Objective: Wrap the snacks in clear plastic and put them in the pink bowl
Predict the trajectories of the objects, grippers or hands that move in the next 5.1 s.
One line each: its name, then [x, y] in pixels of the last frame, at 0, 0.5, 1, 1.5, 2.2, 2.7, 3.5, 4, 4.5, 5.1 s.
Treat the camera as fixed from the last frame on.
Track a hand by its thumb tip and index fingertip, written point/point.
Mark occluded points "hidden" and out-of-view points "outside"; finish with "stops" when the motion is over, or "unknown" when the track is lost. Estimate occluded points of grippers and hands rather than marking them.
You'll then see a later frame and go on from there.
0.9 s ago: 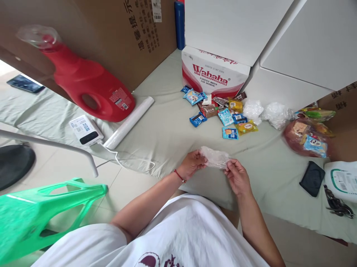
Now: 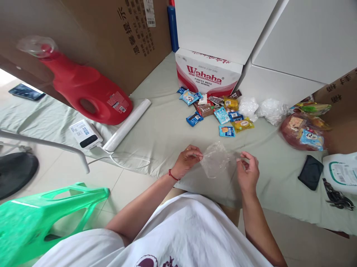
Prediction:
clear plastic wrap sheet: [218, 160] [207, 167] [208, 163] [209, 156] [210, 158] [211, 160] [205, 158] [210, 159] [214, 165] [209, 166]
left hand: [204, 157]/[203, 157] [207, 153]/[202, 153] [196, 139]/[195, 144] [204, 145]/[200, 148] [205, 153]/[207, 152] [211, 158]/[209, 156] [189, 145]/[188, 147] [180, 139]/[178, 132] [204, 151]/[208, 143] [203, 154]/[205, 143]
right hand: [235, 159]/[238, 152] [212, 164]/[205, 164] [218, 190]/[216, 189] [208, 165]/[210, 163] [211, 157]/[209, 157] [211, 157]/[211, 156] [226, 154]/[227, 157] [235, 152]/[237, 154] [241, 155]/[242, 155] [205, 110]/[200, 104]

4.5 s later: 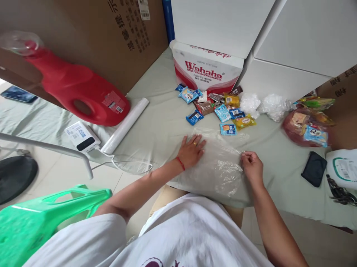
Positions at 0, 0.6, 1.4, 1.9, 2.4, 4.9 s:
brown snack packet with red ends: [205, 107] [202, 105] [215, 160] stops
dark brown snack bar: hidden hidden [199, 104] [197, 105] [217, 155] [218, 166]
left hand: [206, 151]/[209, 142] [204, 154]/[206, 142] [198, 149]/[201, 138] [197, 150]/[199, 138] stops
right hand: [243, 154]/[244, 154] [205, 109]/[200, 102] [213, 150]/[211, 144] [198, 111]/[202, 107] [225, 152]/[220, 148] unknown

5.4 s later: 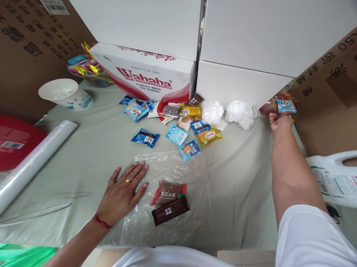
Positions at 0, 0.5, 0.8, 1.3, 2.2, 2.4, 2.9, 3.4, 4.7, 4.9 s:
clear plastic wrap sheet: [165, 196] [165, 196] [165, 196] [165, 196] [165, 196] [165, 196] [171, 187] [178, 180] [170, 182] [167, 184]
brown snack packet with red ends: [169, 193] [169, 193] [170, 193] [164, 189] [159, 188] [165, 188] [165, 188] [165, 188] [156, 189] [154, 190]
dark brown snack bar: [170, 211] [170, 211] [166, 215] [165, 200] [153, 206] [150, 216] [150, 216] [150, 216] [140, 207] [137, 209]
left hand: [145, 185]/[149, 166] [146, 184]/[150, 166] [145, 185]/[150, 167] [145, 187]/[150, 169] [138, 185]/[143, 165] [115, 207]/[125, 187] [114, 241]/[127, 238] [95, 189]/[104, 178] [147, 183]/[147, 171] [150, 184]/[158, 160]
right hand: [283, 113]/[281, 111] [265, 116]/[255, 119] [181, 211]/[173, 201] [169, 208]/[167, 187] [163, 207]/[160, 182] [180, 226]/[177, 212] [189, 226]/[187, 224] [191, 178]/[193, 181] [157, 207]/[152, 210] [157, 208]/[152, 211]

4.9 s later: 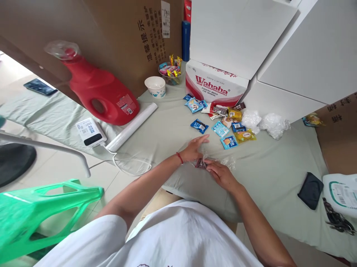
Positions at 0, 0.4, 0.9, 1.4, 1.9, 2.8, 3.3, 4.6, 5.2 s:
clear plastic wrap sheet: [208, 162] [203, 161] [207, 163] [219, 165] [208, 161] [267, 158] hidden [296, 136] [296, 136]
brown snack packet with red ends: [201, 162] [202, 161] [202, 162] [215, 164] [207, 160] [265, 157] hidden [296, 136] [296, 136]
dark brown snack bar: [201, 165] [204, 164] [203, 164] [216, 167] hidden hidden hidden hidden hidden
small crumpled plastic wad: hidden hidden hidden hidden hidden hidden hidden [227, 157] [253, 150]
left hand: [202, 155]/[210, 141] [189, 159]/[185, 164] [198, 158]/[194, 159] [208, 164]/[210, 166] [207, 164]/[202, 156] [203, 166]/[205, 160] [189, 170]/[194, 166] [208, 155]/[204, 156] [210, 158]/[209, 161]
right hand: [209, 170]/[205, 171] [210, 171]/[204, 163] [208, 172]/[200, 165] [229, 162]/[234, 158] [212, 164]/[209, 166] [272, 161]/[271, 164] unknown

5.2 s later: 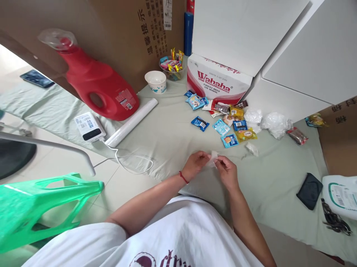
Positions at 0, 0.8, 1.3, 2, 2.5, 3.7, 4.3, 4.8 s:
clear plastic wrap sheet: [213, 158] [216, 160] [214, 173] [212, 158] [213, 165] [202, 159] [210, 165] [210, 165]
left hand: [210, 157]/[209, 159] [206, 151]/[201, 154] [210, 158]/[205, 159] [186, 143]/[184, 148] [200, 154]/[198, 159] [175, 158]/[178, 153] [190, 136]/[192, 135] [178, 78]/[180, 70]
right hand: [216, 159]/[215, 159] [224, 168]/[229, 161] [219, 161]/[218, 160] [240, 158]/[241, 160] [202, 150]/[202, 146] [226, 154]/[231, 149] [243, 158]/[243, 154] [227, 177]/[225, 176]

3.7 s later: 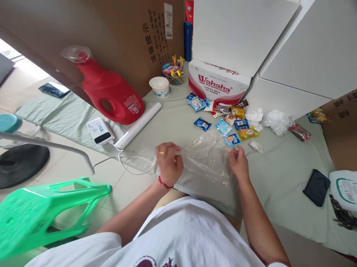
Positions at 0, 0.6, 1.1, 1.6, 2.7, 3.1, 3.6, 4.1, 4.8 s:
clear plastic wrap sheet: [206, 157] [216, 163] stops
clear plastic bowl: [174, 75] [174, 75] [173, 69] [176, 80] [257, 124] [290, 151] [311, 138] [311, 122] [311, 122]
bunch of pink, yellow and blue snack packets: [173, 68] [173, 68] [173, 65] [175, 76] [209, 111] stops
left hand: [180, 156]/[183, 151] [194, 135]/[196, 134] [180, 81]/[182, 74] [180, 87]/[182, 88] [232, 125]/[231, 129] [227, 157]/[230, 158] [199, 162]/[207, 155] stops
right hand: [229, 151]/[235, 147] [247, 154]/[246, 150] [231, 174]/[230, 172] [230, 171]/[230, 170] [265, 162]/[266, 152] [293, 175]/[292, 172] [304, 141]/[300, 141] [313, 119]/[313, 109] [231, 186]/[227, 174]

